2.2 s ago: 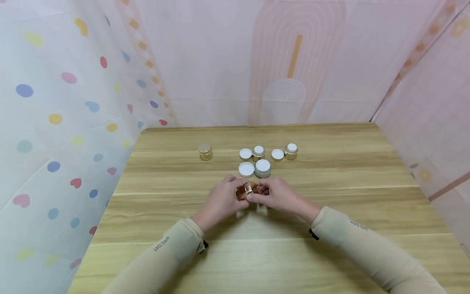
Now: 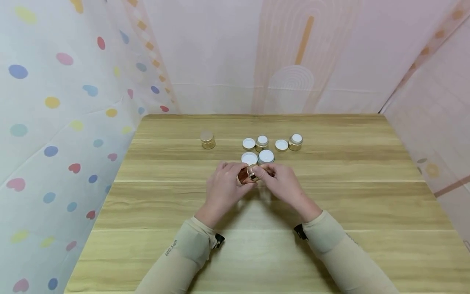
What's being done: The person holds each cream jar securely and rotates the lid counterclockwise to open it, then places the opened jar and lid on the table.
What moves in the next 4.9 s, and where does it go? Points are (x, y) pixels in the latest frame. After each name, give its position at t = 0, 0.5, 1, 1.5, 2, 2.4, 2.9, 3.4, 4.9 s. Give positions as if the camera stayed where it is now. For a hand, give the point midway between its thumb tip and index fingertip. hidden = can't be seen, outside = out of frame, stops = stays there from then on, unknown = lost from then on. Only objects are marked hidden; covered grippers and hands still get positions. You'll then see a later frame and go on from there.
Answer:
gold lid with white lining: (253, 172) (253, 170) (254, 172) (255, 174) (254, 175) (264, 169) (261, 175) (267, 177) (268, 177)
left hand: (241, 174) (240, 174) (242, 177) (243, 177) (241, 177) (236, 177) (235, 176) (242, 177) (201, 143)
right hand: (242, 170) (241, 168) (240, 172) (240, 174) (242, 174) (247, 169) (249, 175) (256, 176) (250, 175)

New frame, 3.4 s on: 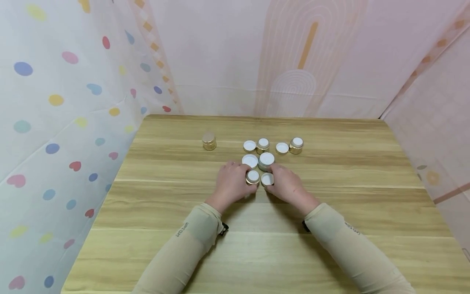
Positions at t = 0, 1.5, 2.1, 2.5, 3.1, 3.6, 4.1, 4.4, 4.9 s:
small gold cream jar: (209, 145) (209, 146) (242, 192) (247, 195) (248, 198) (250, 201) (249, 204) (249, 204) (248, 200)
gold lid with white lining: (209, 138) (209, 139) (251, 189) (255, 192) (256, 195) (258, 199) (258, 201) (267, 195) (275, 195)
left hand: (242, 179) (202, 144) (237, 189) (241, 193) (242, 196) (242, 199) (243, 202) (241, 203) (238, 199)
right hand: (256, 178) (251, 178) (239, 186) (243, 194) (244, 192) (244, 195) (245, 202) (252, 196) (261, 195)

